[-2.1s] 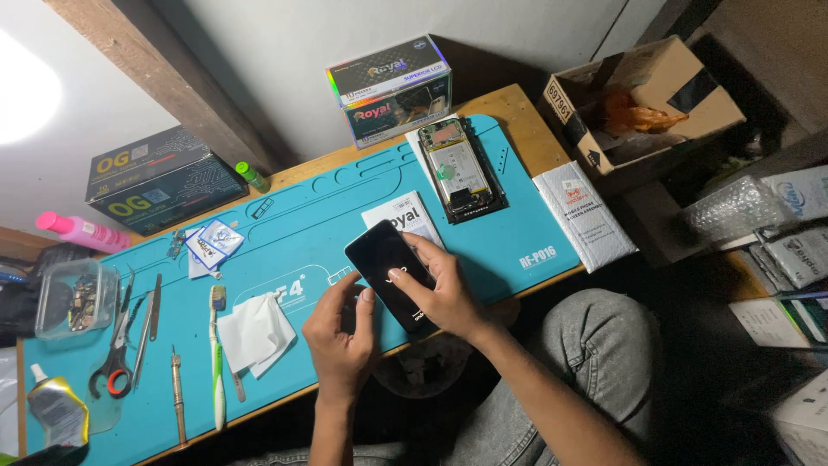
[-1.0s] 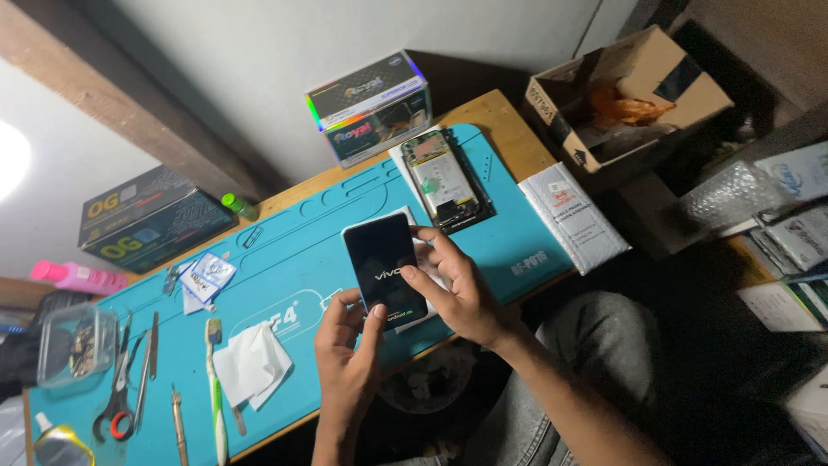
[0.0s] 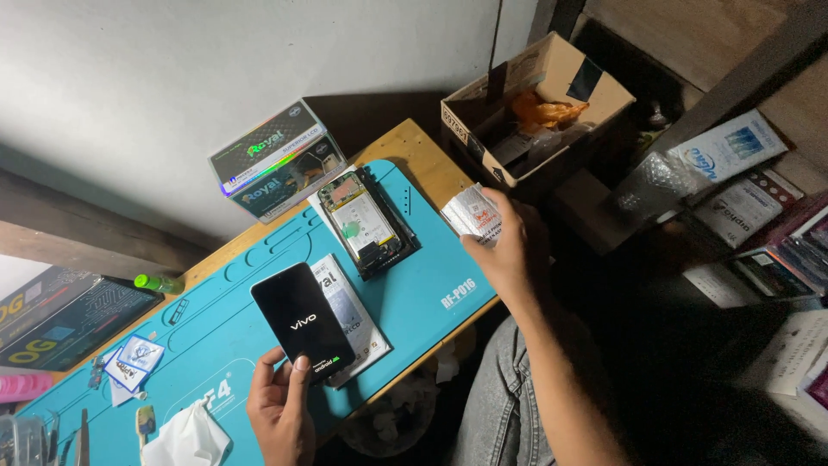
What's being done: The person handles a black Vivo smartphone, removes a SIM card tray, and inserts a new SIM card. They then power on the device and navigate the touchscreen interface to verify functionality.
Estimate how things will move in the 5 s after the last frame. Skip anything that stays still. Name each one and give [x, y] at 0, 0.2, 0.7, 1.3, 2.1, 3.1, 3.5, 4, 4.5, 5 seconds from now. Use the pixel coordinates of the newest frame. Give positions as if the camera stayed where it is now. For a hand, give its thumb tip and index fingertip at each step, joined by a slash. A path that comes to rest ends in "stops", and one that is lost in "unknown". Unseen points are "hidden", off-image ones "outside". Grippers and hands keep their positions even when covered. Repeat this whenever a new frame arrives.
black Vivo smartphone: [303, 322] [303, 321] [303, 322] [303, 322] [275, 331] [282, 347] [308, 319] [314, 310] [315, 313] [278, 354]
white folded wipe: [185, 441] [185, 441] [185, 441] [185, 441] [185, 441] [185, 441] [200, 434] outside outside outside
left hand: [300, 361]/[291, 353] [302, 359]/[294, 350] [302, 358]/[292, 351] [301, 358]/[294, 350] [280, 368]/[279, 356] [275, 409]/[242, 383] [188, 465]/outside outside outside [271, 391]/[260, 374]
right hand: [469, 238]/[482, 193] [465, 236]/[478, 188] [464, 229]/[472, 195] [459, 231]/[468, 198] [278, 336]/[275, 322] [319, 316]/[309, 320] [327, 308]/[320, 308] [330, 301]/[333, 304] [329, 304]/[327, 297] [293, 340]/[280, 326]

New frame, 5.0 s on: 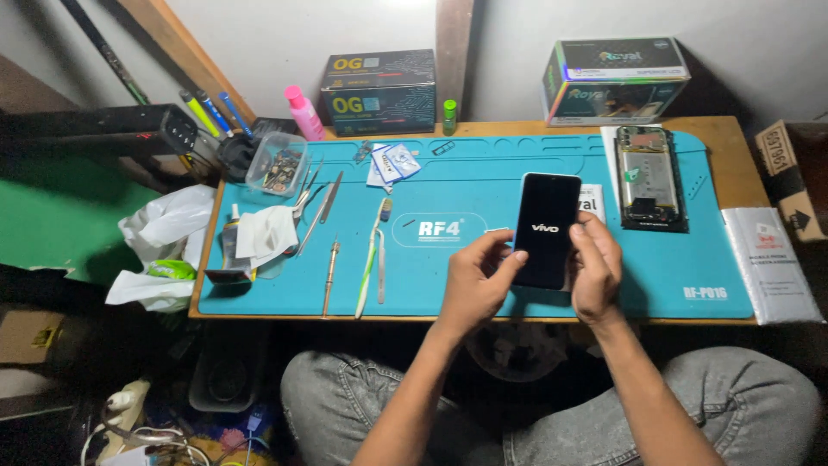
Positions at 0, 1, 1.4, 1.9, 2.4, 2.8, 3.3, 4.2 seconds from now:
black Vivo smartphone: [546, 230] [523, 230] stops
left hand: [520, 255]/[517, 236] [499, 253]/[504, 234] [491, 254]/[498, 239] [490, 255]/[500, 239] [487, 256]/[497, 241] [532, 261]/[518, 220] [538, 266]/[518, 222] [516, 262]/[506, 226]
right hand: [573, 228]/[558, 211] [551, 237]/[548, 226] [554, 238]/[549, 230] [557, 237]/[550, 231] [560, 237]/[553, 231] [559, 236]/[554, 232] [561, 235]/[556, 231] [557, 237]/[549, 231]

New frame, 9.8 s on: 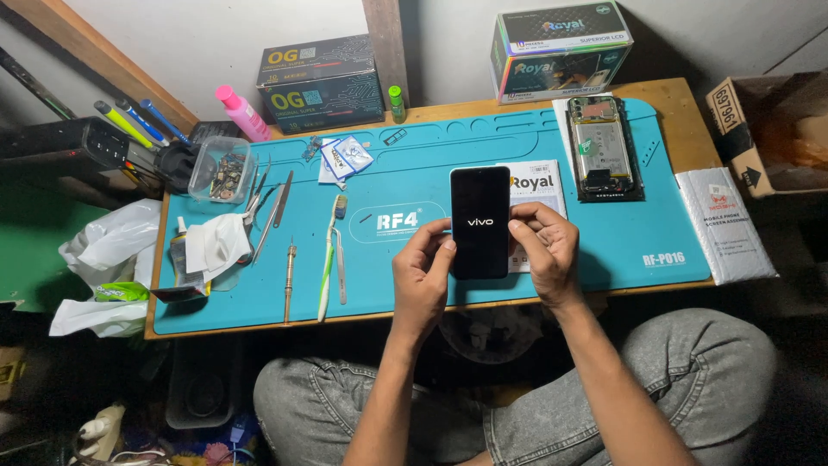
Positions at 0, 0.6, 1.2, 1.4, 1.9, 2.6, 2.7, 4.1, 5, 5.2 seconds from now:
left hand: [448, 243]/[456, 221] [449, 239]/[459, 217] [445, 239]/[456, 215] [441, 238]/[453, 212] [443, 239]/[451, 214] [448, 241]/[451, 215] [449, 242]/[453, 215] [352, 222]/[344, 220] [167, 178]/[158, 170] [193, 190]/[193, 181]
right hand: [512, 222]/[504, 220] [512, 224]/[505, 220] [510, 228]/[504, 219] [505, 229]/[501, 222] [508, 223]/[503, 221] [499, 224]/[497, 207] [497, 224]/[496, 207] [505, 221]/[504, 205] [503, 220]/[510, 201] [503, 220]/[511, 201]

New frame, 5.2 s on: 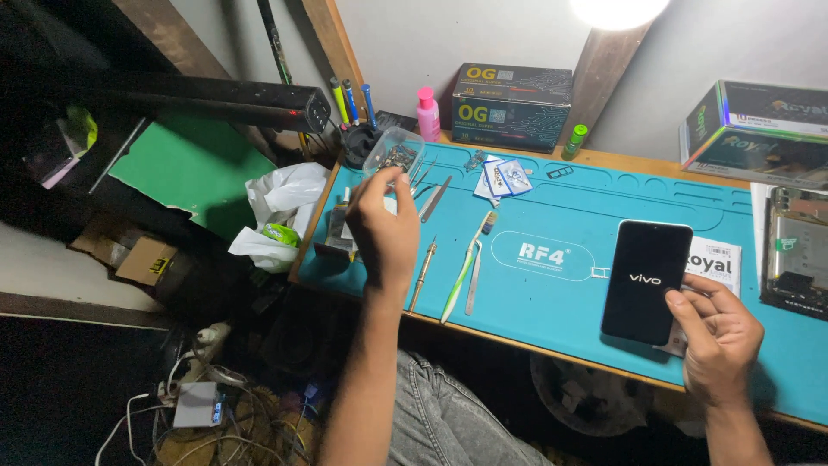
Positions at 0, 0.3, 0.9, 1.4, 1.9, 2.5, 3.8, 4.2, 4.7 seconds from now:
black Vivo smartphone: [646, 281] [646, 282] [644, 284] [647, 287] [639, 285] [633, 274] [693, 303] stops
bunch of tools (green toothbrush, screwdriver, pry tool): [467, 265] [467, 265] [467, 265] [467, 265] [467, 265] [467, 265] [472, 265] [452, 261] [429, 236]
left hand: [401, 179]/[403, 171] [596, 270]/[591, 251] [624, 306]/[620, 265] [634, 312]/[627, 267] [623, 304]/[619, 261] [620, 291]/[612, 254] [508, 285]/[485, 251] [461, 276]/[456, 260] [430, 252]/[427, 237]
right hand: [671, 296]/[683, 278] [672, 299]/[683, 282] [686, 300]/[680, 283] [688, 301]/[679, 286] [686, 298]/[673, 282] [771, 321]/[766, 300] [768, 324]/[763, 309] [759, 322]/[755, 308] [756, 320]/[751, 307]

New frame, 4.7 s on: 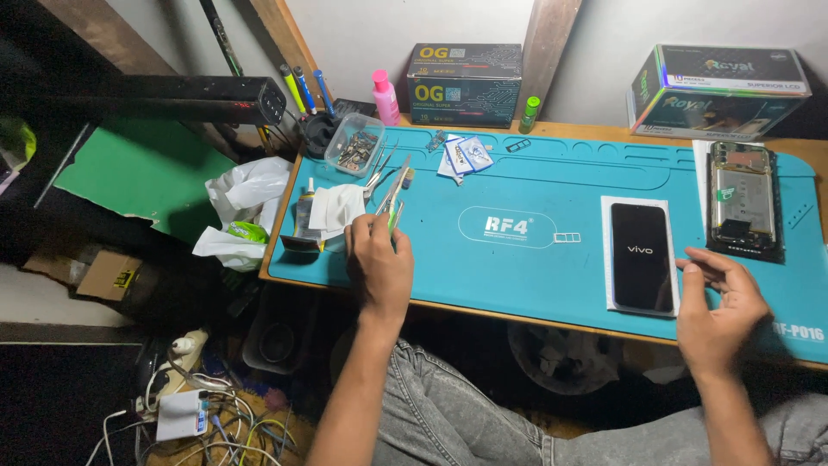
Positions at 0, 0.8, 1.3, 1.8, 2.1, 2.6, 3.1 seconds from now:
blue and white wipe packets: [464, 157] [471, 145] [475, 143] [466, 129] [413, 136] [410, 144] [410, 144]
left hand: [392, 231]/[387, 216] [462, 159]/[453, 131] [473, 159]/[463, 141] [460, 136]/[463, 125] [408, 140]/[405, 132] [503, 145]/[500, 137] [513, 146]/[509, 144]

